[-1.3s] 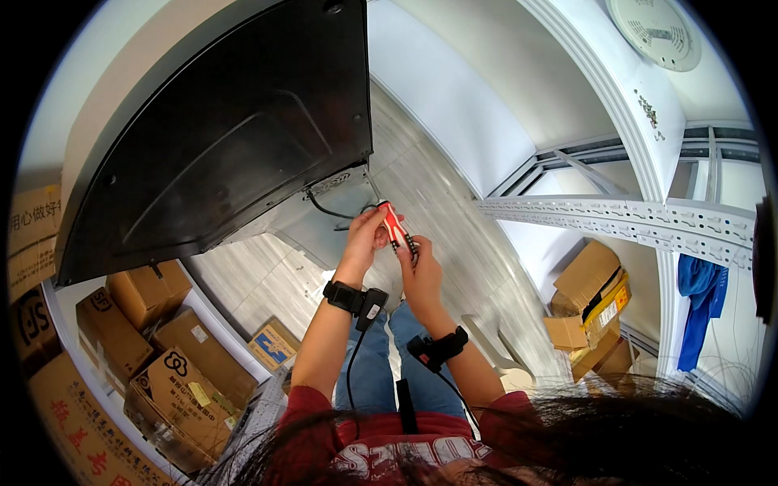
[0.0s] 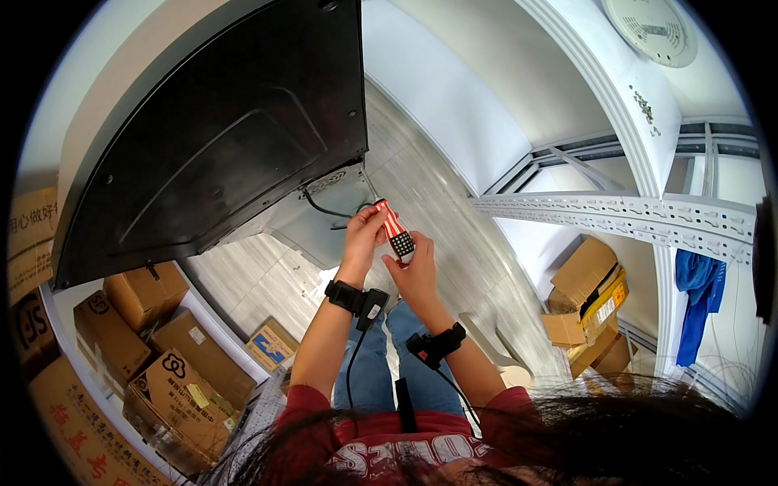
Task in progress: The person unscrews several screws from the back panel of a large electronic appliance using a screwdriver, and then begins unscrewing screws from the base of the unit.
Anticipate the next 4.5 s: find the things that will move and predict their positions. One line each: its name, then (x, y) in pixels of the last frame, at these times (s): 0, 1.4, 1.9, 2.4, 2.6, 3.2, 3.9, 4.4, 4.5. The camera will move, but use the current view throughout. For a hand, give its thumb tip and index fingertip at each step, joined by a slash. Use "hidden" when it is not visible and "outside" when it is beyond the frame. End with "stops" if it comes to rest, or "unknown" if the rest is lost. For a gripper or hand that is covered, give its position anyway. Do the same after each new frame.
screwdriver with stars-and-stripes handle: (388, 217) (392, 211) (389, 213) (390, 212) (386, 214) (389, 213) (325, 274) (275, 279) (273, 279)
left hand: (381, 206)/(391, 211) (387, 211)/(396, 211) (382, 208)/(392, 208) (383, 205)/(396, 206) (381, 207)/(393, 208) (388, 205)/(391, 206) (319, 273)/(319, 261) (272, 279)/(272, 265) (270, 279)/(270, 264)
right hand: (394, 246)/(413, 228) (401, 242)/(416, 225) (399, 241)/(412, 227) (398, 245)/(411, 224) (394, 246)/(407, 226) (401, 242)/(407, 230) (332, 305)/(336, 278) (278, 308)/(285, 284) (276, 307)/(282, 284)

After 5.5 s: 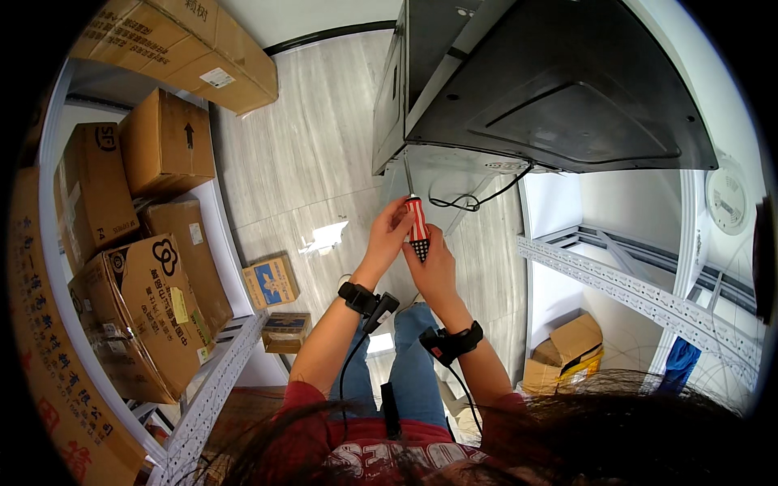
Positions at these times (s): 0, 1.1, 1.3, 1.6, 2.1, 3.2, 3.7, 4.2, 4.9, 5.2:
screwdriver with stars-and-stripes handle: (416, 214) (420, 212) (415, 211) (412, 210) (413, 212) (434, 195) (429, 208) stops
left hand: (411, 212)/(411, 196) (423, 118)/(415, 35) (471, 95)/outside (464, 99)/outside (413, 186)/(411, 197) (428, 142)/(397, 102) (436, 139)/(403, 104) stops
right hand: (407, 244)/(426, 224) (413, 242)/(435, 227) (407, 239)/(433, 225) (418, 233)/(421, 229) (409, 234)/(429, 221) (457, 227)/(456, 212) (432, 232)/(446, 225) (429, 230)/(443, 227) stops

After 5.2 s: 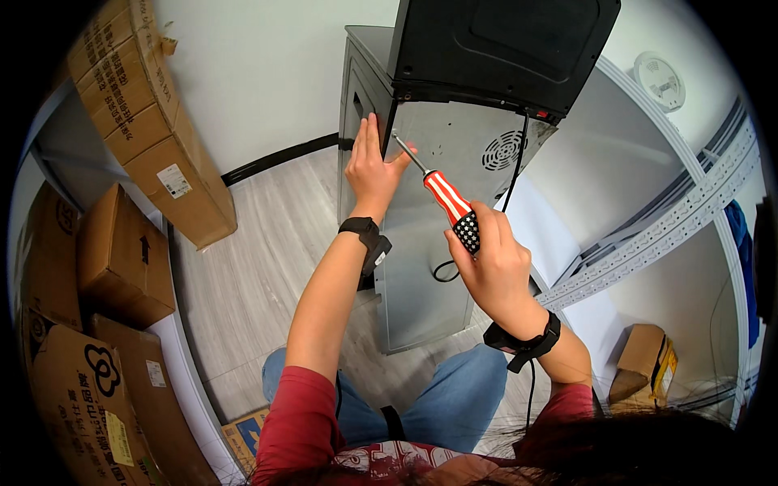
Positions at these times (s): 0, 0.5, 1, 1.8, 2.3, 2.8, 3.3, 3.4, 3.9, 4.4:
screwdriver with stars-and-stripes handle: (442, 191) (439, 191) (430, 183) (441, 169) (433, 177) (436, 176) (426, 172) (428, 169) (435, 174) (434, 176)
right hand: (454, 233)/(473, 204) (447, 230)/(472, 217) (449, 231)/(457, 208) (464, 212)/(473, 183) (446, 231)/(466, 187) (445, 211)/(478, 189) (429, 217)/(451, 182) (434, 217)/(456, 185) (440, 214)/(466, 193) (439, 210)/(463, 201)

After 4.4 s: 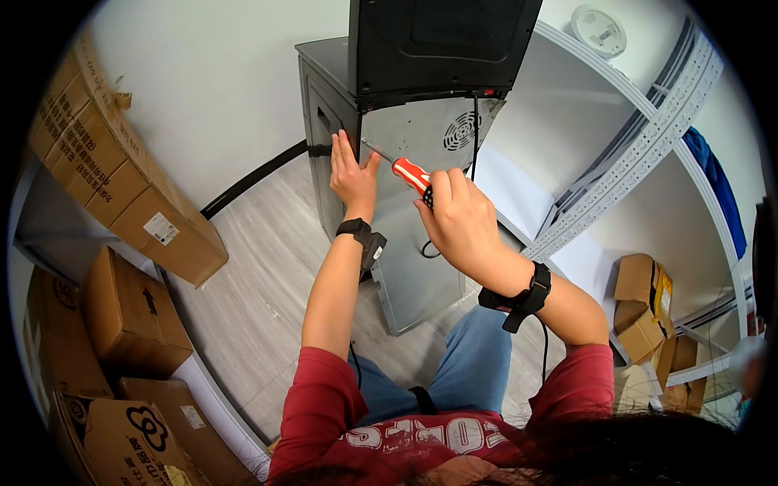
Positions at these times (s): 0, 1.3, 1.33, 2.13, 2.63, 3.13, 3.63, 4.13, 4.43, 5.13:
screwdriver with stars-and-stripes handle: (410, 174) (413, 172) (414, 172) (410, 171) (413, 163) (412, 157) (409, 161) (417, 170) (410, 172) (350, 250)
left hand: (383, 148)/(340, 131) (380, 149)/(338, 131) (379, 149)/(338, 131) (379, 149)/(339, 131) (379, 148)/(339, 131) (378, 148)/(339, 131) (379, 149)/(340, 132) (376, 149)/(339, 132) (375, 149)/(338, 132) (323, 218)/(297, 198)
right hand: (420, 201)/(438, 190) (434, 172)/(429, 191) (435, 170)/(429, 190) (423, 195)/(436, 175) (430, 195)/(440, 169) (434, 184)/(441, 155) (422, 186)/(446, 173) (433, 181)/(462, 184) (429, 195)/(450, 182) (365, 268)/(362, 252)

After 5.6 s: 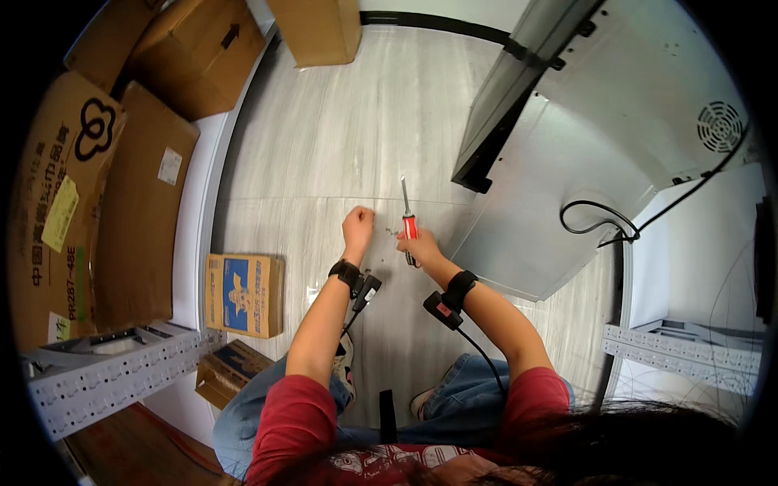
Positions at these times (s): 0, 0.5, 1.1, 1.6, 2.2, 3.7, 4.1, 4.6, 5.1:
screwdriver with stars-and-stripes handle: (410, 224) (404, 249) (405, 248) (383, 264) (382, 266) (383, 260) (381, 262) (406, 244) (411, 254)
left hand: (369, 207)/(373, 215) (361, 266)/(363, 258) (357, 263)/(359, 257) (358, 274)/(362, 269) (362, 267)/(360, 267) (363, 267)/(367, 263) (362, 263)/(368, 263) (379, 248)/(378, 233) (387, 231)/(388, 227)
right hand: (398, 246)/(399, 238) (391, 266)/(392, 255) (395, 267)/(394, 254) (380, 285)/(376, 274) (381, 288)/(376, 277) (377, 278)/(377, 270) (378, 279)/(379, 272) (394, 261)/(398, 257) (399, 271)/(405, 267)

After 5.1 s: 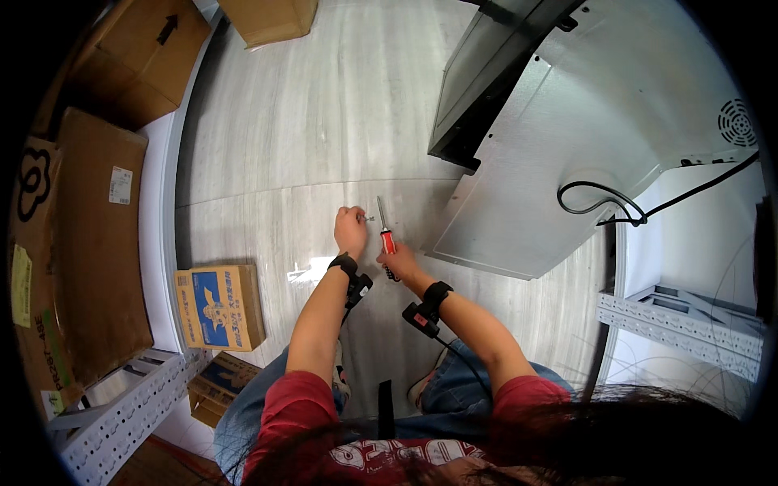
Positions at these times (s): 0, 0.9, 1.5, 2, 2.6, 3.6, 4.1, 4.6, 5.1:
screwdriver with stars-and-stripes handle: (388, 239) (428, 170) (504, 207) (502, 205) (500, 207) (460, 224) (441, 223) (463, 222) (458, 190)
small silver screw: (363, 216) (413, 100) (493, 129) (488, 127) hidden (434, 159) hidden hidden hidden
left hand: (358, 218)/(359, 213) (405, 101)/(413, 99) (483, 115)/(493, 115) (481, 118)/(488, 118) unknown
right hand: (376, 259)/(382, 253) (409, 200)/(420, 196) (486, 229)/(497, 227) (486, 227)/(498, 227) (484, 229)/(495, 228) (456, 241)/(469, 231) (437, 239)/(447, 227) (473, 236)/(472, 222) (468, 204)/(465, 192)

